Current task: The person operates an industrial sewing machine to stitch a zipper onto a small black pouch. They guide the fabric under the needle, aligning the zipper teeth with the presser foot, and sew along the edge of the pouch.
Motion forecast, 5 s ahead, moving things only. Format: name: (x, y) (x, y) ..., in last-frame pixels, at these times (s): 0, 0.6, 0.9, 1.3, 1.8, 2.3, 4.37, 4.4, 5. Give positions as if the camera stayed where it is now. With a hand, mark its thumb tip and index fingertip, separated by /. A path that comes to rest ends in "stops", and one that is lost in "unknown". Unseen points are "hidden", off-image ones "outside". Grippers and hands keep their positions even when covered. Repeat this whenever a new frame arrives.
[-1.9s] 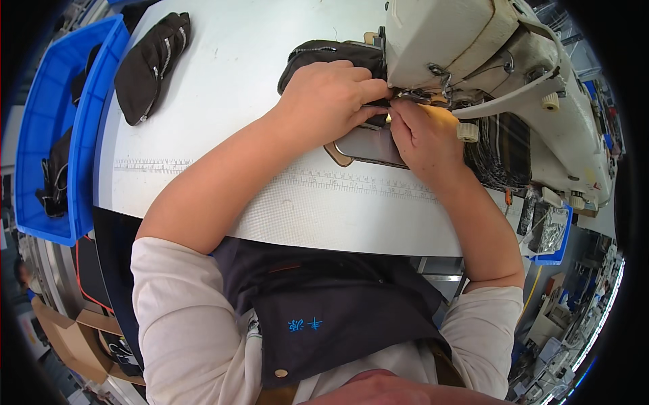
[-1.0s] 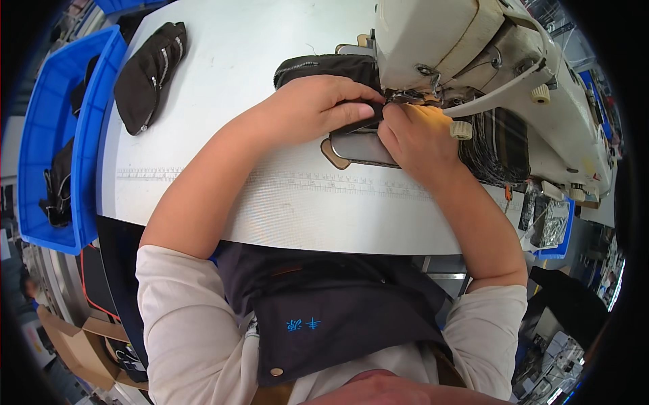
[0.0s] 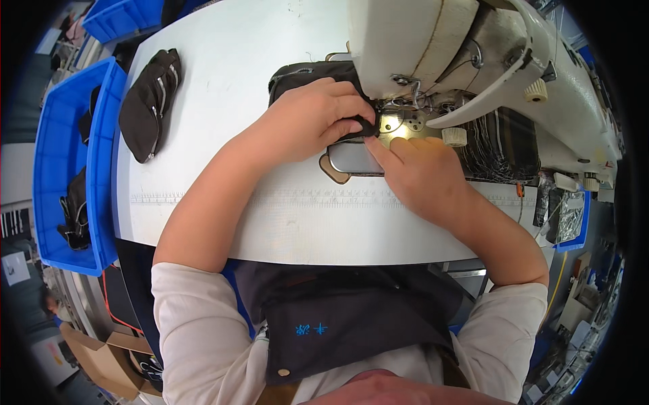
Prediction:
black zippered pouch: (319, 79) (322, 95) (317, 89) (313, 80) (312, 78) (311, 80) (309, 98) (310, 98) (315, 102)
left hand: (357, 129)/(368, 120) (342, 133)/(361, 125) (343, 136)/(366, 127) (346, 123)/(363, 113) (356, 116)/(361, 108) (345, 120)/(362, 112) (357, 156)/(359, 115) (357, 159)/(360, 119) (344, 157)/(358, 125)
right hand: (392, 166)/(375, 145) (386, 170)/(372, 147) (391, 174)/(375, 149) (394, 158)/(377, 129) (389, 157)/(371, 126) (387, 158)/(366, 129) (389, 150)/(372, 131) (391, 152)/(374, 133) (383, 161)/(365, 144)

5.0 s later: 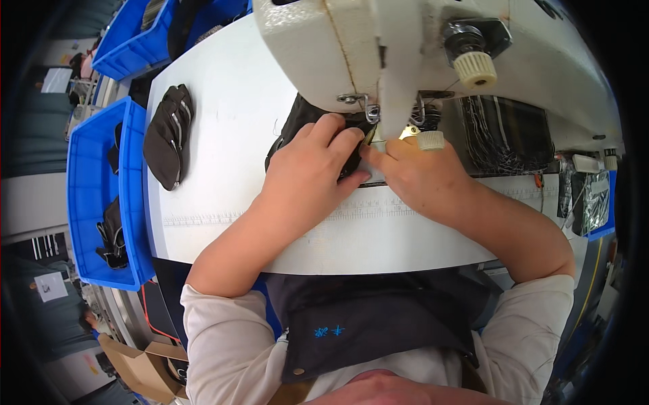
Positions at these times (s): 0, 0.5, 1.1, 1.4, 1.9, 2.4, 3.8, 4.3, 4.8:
black zippered pouch: (312, 119) (308, 121) (310, 120) (318, 118) (312, 118) (314, 119) (334, 128) (334, 131) (321, 113)
left hand: (348, 169)/(356, 136) (340, 156)/(357, 134) (350, 161)/(364, 139) (350, 167)/(362, 143) (355, 151)/(361, 133) (361, 150)/(365, 131) (344, 173)/(366, 152) (352, 183)/(374, 155) (355, 152)/(365, 131)
right hand: (389, 166)/(369, 152) (389, 169)/(375, 152) (389, 173)/(377, 158) (391, 175)/(380, 157) (387, 173)/(376, 152) (393, 172)/(383, 155) (388, 216)/(374, 188) (391, 215)/(379, 190) (388, 195)/(379, 175)

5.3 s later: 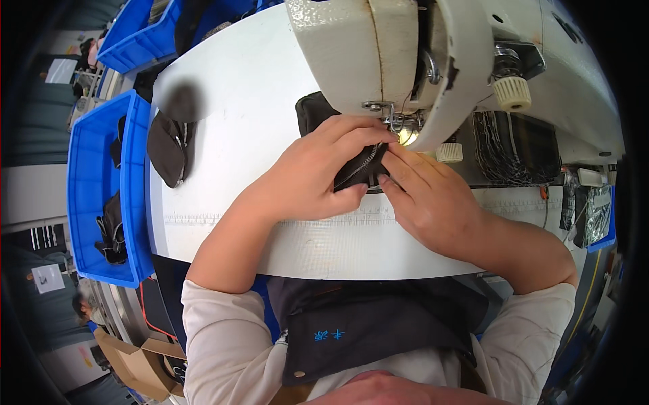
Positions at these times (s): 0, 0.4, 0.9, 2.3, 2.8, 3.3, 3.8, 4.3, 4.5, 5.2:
black zippered pouch: (340, 124) (334, 119) (339, 125) (325, 112) (338, 112) (331, 103) (330, 102) (347, 117) (347, 120) (329, 112)
left hand: (360, 176)/(385, 139) (370, 166)/(378, 150) (373, 175)/(385, 155) (373, 156)/(378, 142) (348, 162)/(352, 134) (328, 145)/(334, 127) (346, 146)/(359, 141) (338, 127)/(343, 117) (348, 125)/(352, 116) (357, 149)/(361, 133)
right hand: (398, 194)/(391, 176) (397, 198)/(391, 178) (400, 203)/(394, 181) (400, 193)/(386, 168) (398, 188)/(384, 164) (401, 180)/(377, 154) (398, 182)/(384, 164) (400, 181)/(382, 164) (397, 181)/(385, 165) (401, 176)/(387, 156)

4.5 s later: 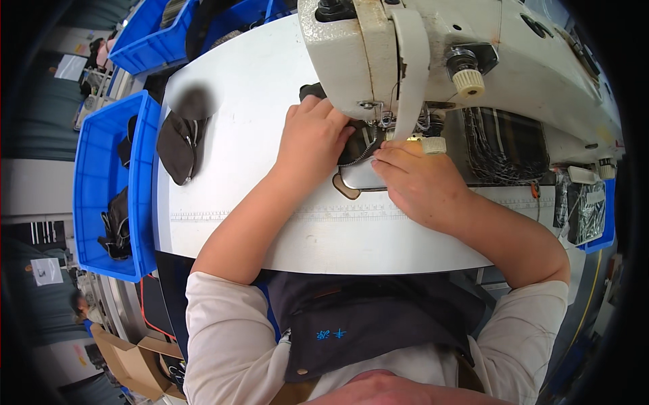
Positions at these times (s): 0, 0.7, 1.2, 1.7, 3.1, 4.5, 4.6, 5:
black zippered pouch: (347, 126) (331, 118) (328, 119) (326, 113) (325, 115) (323, 111) (322, 110) (320, 124)
left hand: (348, 131)/(352, 122) (356, 152)/(360, 137) (359, 155)/(371, 145) (356, 157)/(375, 146) (358, 156)/(371, 145) (354, 153)/(371, 141) (354, 153)/(373, 140) (367, 158)/(379, 140)

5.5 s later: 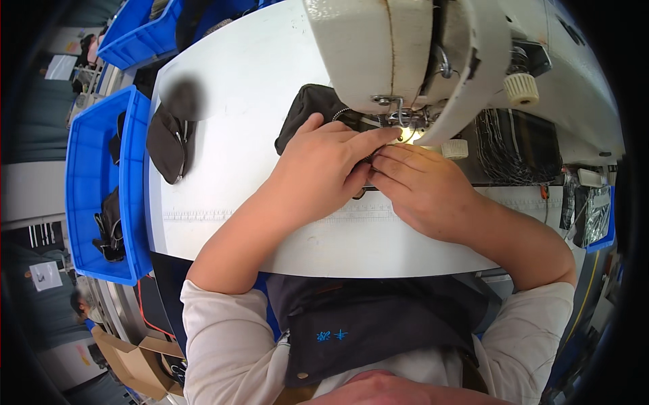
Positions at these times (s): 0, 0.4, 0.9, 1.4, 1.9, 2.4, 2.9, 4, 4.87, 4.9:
black zippered pouch: (324, 113) (322, 120) (331, 123) (334, 127) (335, 129) (334, 132) (331, 131) (329, 128) (324, 116) (325, 117)
left hand: (361, 162)/(387, 137) (360, 167)/(388, 144) (364, 165)/(377, 153) (370, 173)/(382, 158) (373, 179)/(381, 164) (372, 180)/(384, 165) (379, 175)/(384, 162) (379, 169)/(386, 155) (375, 159)/(379, 144) (374, 159)/(379, 143)
right hand: (396, 193)/(379, 176) (395, 200)/(384, 182) (396, 200)/(388, 180) (396, 219)/(388, 198) (397, 216)/(390, 197) (401, 218)/(393, 199) (405, 210)/(393, 189) (407, 201)/(395, 179) (403, 190)/(392, 168) (403, 190)/(391, 169)

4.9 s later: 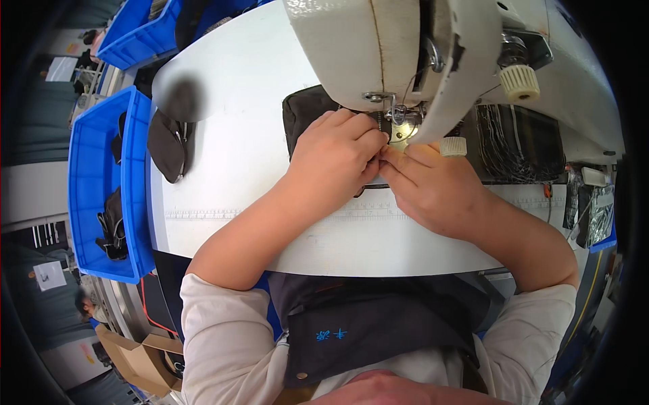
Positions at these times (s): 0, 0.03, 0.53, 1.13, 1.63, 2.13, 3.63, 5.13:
left hand: (375, 156)/(379, 141) (374, 156)/(379, 140) (374, 155)/(381, 140) (377, 146)/(382, 128) (369, 136)/(375, 124) (365, 141)/(372, 126) (357, 145)/(376, 130) (375, 139)/(375, 131)
right hand: (404, 188)/(392, 166) (404, 188)/(391, 166) (407, 191)/(392, 163) (408, 180)/(400, 162) (401, 183)/(390, 158) (404, 176)/(397, 162) (405, 167)/(402, 160) (398, 181)/(396, 169)

